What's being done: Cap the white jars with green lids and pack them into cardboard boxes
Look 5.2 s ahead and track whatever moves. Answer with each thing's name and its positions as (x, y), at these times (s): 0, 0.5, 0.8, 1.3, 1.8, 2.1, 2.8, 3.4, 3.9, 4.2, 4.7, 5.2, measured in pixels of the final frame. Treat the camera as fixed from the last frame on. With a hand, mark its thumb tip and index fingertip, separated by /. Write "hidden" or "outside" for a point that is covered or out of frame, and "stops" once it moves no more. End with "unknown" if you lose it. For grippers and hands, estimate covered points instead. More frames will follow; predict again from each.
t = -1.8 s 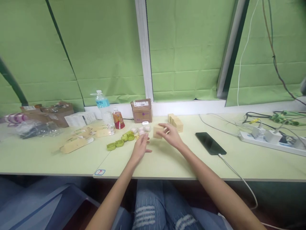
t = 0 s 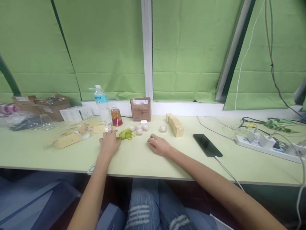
green flower-shaped lid: hidden (116, 138) (133, 139) (154, 146) (153, 145) (151, 144) stops
left hand: (119, 138)/(118, 132) (123, 142)/(116, 140) (139, 144)/(135, 139) (158, 149)/(156, 143) (157, 148)/(155, 144) (156, 148)/(155, 145) (153, 147)/(153, 144) (153, 147)/(154, 143) (152, 147)/(155, 141) (151, 148)/(154, 141) (154, 147)/(155, 140) (155, 148)/(156, 142)
right hand: (150, 144)/(148, 144) (132, 143)/(133, 145) (154, 142)/(152, 140) (156, 135)/(157, 135) (153, 138)/(154, 140) (154, 142)/(151, 141) (154, 145)/(153, 148) (154, 145)/(153, 149) (154, 145)/(152, 149) (155, 145)/(154, 149) (153, 145)/(151, 147) (155, 144)/(152, 150)

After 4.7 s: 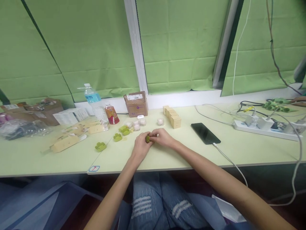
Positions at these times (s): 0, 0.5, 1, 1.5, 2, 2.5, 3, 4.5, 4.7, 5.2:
green flower-shaped lid: (148, 138) (148, 138) (148, 137) (150, 138) (150, 137) (152, 133) (153, 133) (143, 134) (149, 137) (150, 140)
left hand: (152, 141)/(152, 134) (153, 142)/(154, 136) (153, 141)/(154, 133) (155, 142)/(156, 133) (156, 142)/(155, 133) (152, 136)/(152, 134) (148, 134)/(152, 136) (151, 138)/(144, 131) (154, 143)/(149, 135) (155, 144)/(151, 136)
right hand: (150, 139)/(149, 142) (152, 138)/(150, 144) (150, 137)/(150, 138) (150, 140)/(148, 138) (150, 138)/(148, 138) (152, 134)/(150, 132) (151, 131)/(147, 132) (155, 120)/(154, 120) (154, 122)/(157, 119) (162, 117)/(160, 122)

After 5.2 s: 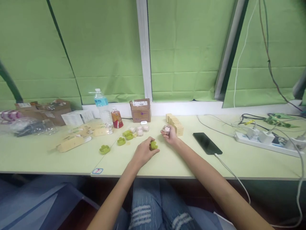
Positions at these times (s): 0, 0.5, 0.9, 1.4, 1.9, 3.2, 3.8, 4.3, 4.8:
green flower-shaped lid: (153, 145) (153, 145) (154, 145) (153, 145) (148, 143) (149, 143) (150, 142) (151, 138) (146, 136)
small white jar: (167, 130) (167, 130) (165, 131) (158, 141) hidden hidden hidden (159, 127) (150, 132)
left hand: (158, 150)/(155, 142) (158, 149)/(154, 142) (158, 150)/(155, 143) (158, 149)/(155, 143) (152, 146)/(149, 142) (154, 147)/(150, 142) (156, 147)/(152, 141) (155, 141)/(150, 132) (153, 138)/(149, 131)
right hand: (165, 124)/(164, 129) (169, 127)/(165, 127) (164, 124)/(165, 128) (161, 128)/(160, 136) (150, 141)/(155, 142) (160, 127)/(161, 135) (157, 129)/(159, 134) (156, 129)/(157, 124) (149, 134)/(150, 130)

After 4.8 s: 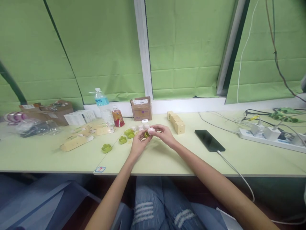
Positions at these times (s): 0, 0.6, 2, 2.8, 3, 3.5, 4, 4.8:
left hand: (153, 136)/(150, 129) (154, 137)/(150, 130) (148, 133)/(149, 132) (146, 134)/(147, 131) (146, 133)/(147, 131) (150, 134)/(146, 131) (150, 133)/(147, 129) (153, 136)/(149, 133)
right hand: (150, 132)/(150, 128) (149, 134)/(150, 131) (149, 137)/(144, 132) (148, 136)/(143, 134) (148, 136)/(144, 134) (148, 135)/(143, 130) (151, 134)/(147, 128) (152, 135)/(148, 130)

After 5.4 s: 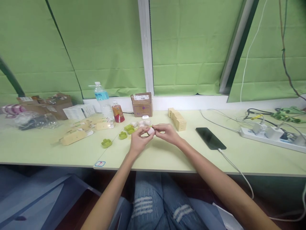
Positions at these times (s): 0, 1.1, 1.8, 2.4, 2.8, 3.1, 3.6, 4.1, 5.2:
green flower-shaped lid: hidden hidden (157, 133) (167, 121) (169, 120) (160, 128) (158, 133) (157, 135) (155, 136)
small white jar: (151, 131) (151, 132) (152, 133) (164, 122) (165, 120) (162, 126) (155, 132) hidden hidden
left hand: (155, 134)/(150, 134) (155, 135)/(150, 133) (152, 130)/(153, 127) (157, 135)/(154, 126) (166, 133)/(159, 124) (162, 141)/(154, 130) (163, 144)/(156, 129) (162, 144)/(156, 133) (163, 143)/(155, 131)
right hand: (154, 132)/(150, 129) (154, 132)/(150, 130) (148, 138)/(152, 135) (160, 125)/(164, 120) (162, 124)/(166, 120) (155, 133)/(160, 128) (154, 138)/(156, 133) (153, 138)/(157, 137) (155, 138)/(159, 136)

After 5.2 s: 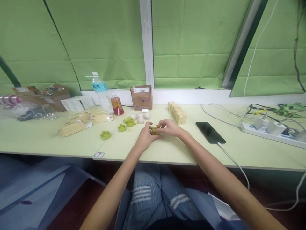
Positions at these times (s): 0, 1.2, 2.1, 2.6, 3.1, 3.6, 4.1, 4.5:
tan folding cardboard box with window: (72, 129) (79, 128) (159, 115) (156, 119) (155, 118) (157, 125) (157, 128) (157, 129)
left hand: (162, 137)/(154, 125) (83, 130)/(72, 130) (164, 128)/(158, 115) (166, 127)/(156, 111) (162, 126)/(148, 108) (153, 121)/(153, 116) (153, 119)/(144, 109) (150, 118)/(153, 117)
right hand: (154, 132)/(158, 129) (151, 134)/(153, 127) (162, 114)/(161, 111) (163, 115)/(154, 118) (156, 123)/(155, 112) (158, 122)/(155, 116) (156, 123)/(153, 118) (155, 124)/(158, 113)

